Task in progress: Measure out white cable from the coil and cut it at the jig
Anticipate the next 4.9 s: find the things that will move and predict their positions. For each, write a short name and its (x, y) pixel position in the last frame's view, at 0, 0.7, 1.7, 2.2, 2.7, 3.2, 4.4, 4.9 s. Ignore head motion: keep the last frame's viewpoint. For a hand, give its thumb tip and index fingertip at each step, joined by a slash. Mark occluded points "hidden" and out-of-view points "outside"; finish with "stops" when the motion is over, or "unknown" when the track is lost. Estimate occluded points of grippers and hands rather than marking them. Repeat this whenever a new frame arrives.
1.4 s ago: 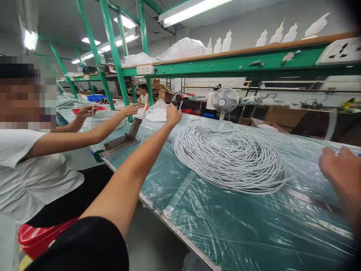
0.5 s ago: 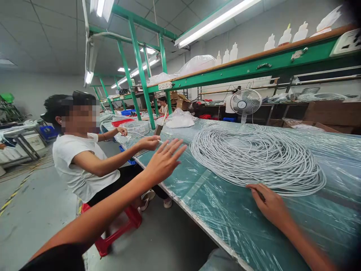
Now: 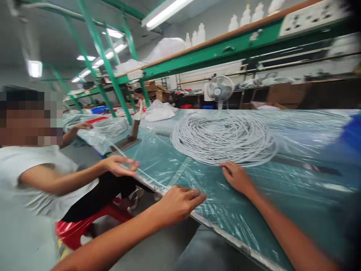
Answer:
white cable length: (151, 181) (216, 172) (216, 167) (218, 166) (215, 166) (213, 165) (258, 171) (202, 187)
left hand: (195, 201)/(205, 198) outside outside outside outside outside unknown
right hand: (224, 168)/(219, 168) (225, 169)/(219, 166) (224, 168)/(219, 166) (223, 169)/(218, 166) (224, 169)/(218, 166) (223, 168)/(217, 166) (253, 152)/(252, 149) (310, 133)/(305, 129)

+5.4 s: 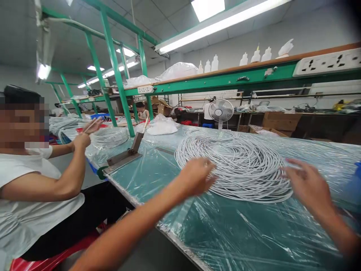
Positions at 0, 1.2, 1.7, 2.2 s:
white cable length: hidden (207, 194) (226, 202) (229, 201)
left hand: (210, 167)/(209, 161) (336, 267)/(359, 269) outside outside

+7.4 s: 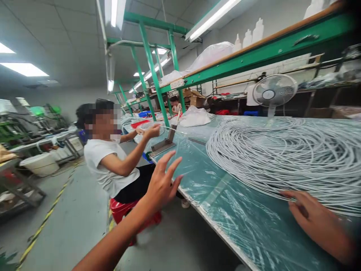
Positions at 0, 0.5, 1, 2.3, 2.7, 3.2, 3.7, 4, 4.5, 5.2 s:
white cable length: (172, 129) (176, 182) (252, 183) (283, 197) (280, 193) (277, 193) (281, 195) (280, 195) (278, 195) (271, 190)
left hand: (183, 174)/(185, 161) (208, 223)/(209, 221) unknown
right hand: (286, 201)/(279, 193) (288, 203)/(281, 196) (295, 204)/(285, 195) (288, 203)/(280, 195) (288, 202)/(280, 194) (288, 201)/(279, 193) (288, 202)/(279, 194) (289, 203)/(279, 194) (283, 195)/(278, 200) (292, 208)/(291, 221)

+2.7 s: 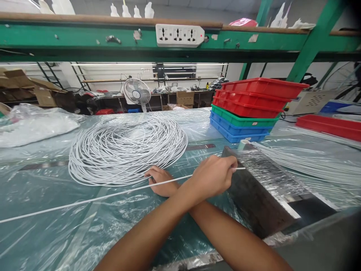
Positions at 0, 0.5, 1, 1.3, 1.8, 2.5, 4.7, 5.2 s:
white cable length: (118, 193) (118, 194) (119, 195) (119, 195) (118, 196) (99, 204) hidden hidden
left hand: (229, 170)/(232, 171) (227, 173)/(229, 173) (227, 172)/(230, 172) (226, 173)/(229, 173) (228, 173)/(229, 173) (227, 179)/(233, 174) (33, 101)/(38, 98) unknown
right hand: (150, 181)/(145, 179) (150, 180)/(144, 178) (150, 180)/(144, 178) (151, 181)/(144, 179) (145, 179)/(145, 184) (137, 195)/(140, 206) (171, 110)/(174, 103) (136, 197)/(131, 199)

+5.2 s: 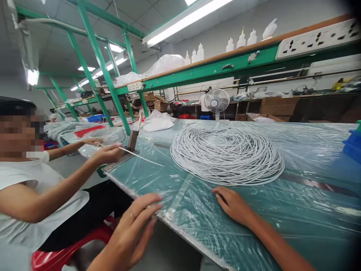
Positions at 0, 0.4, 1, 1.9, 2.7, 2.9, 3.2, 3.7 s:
white cable length: (138, 156) (116, 178) (199, 183) (232, 188) (224, 189) stops
left hand: (153, 214)/(165, 206) (175, 237)/(174, 237) outside outside outside outside outside outside

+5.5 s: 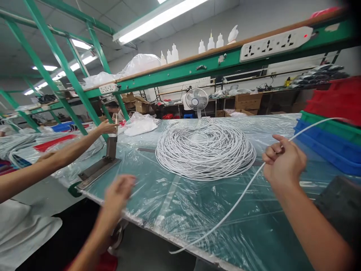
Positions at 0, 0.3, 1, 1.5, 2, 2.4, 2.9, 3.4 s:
white cable length: (245, 192) (238, 179) hidden hidden hidden hidden hidden hidden
white cable length: hidden hidden (91, 141) (116, 202) (208, 189) (259, 198) (254, 196) (247, 187)
left hand: (131, 190)/(135, 190) (207, 238)/(210, 236) (172, 156)/(182, 150) (174, 204)/(178, 193) (312, 220)/(302, 223) (354, 216)/(355, 217) outside/(360, 220) outside/(360, 220)
right hand: (278, 141)/(275, 137) (264, 128)/(260, 122) unknown

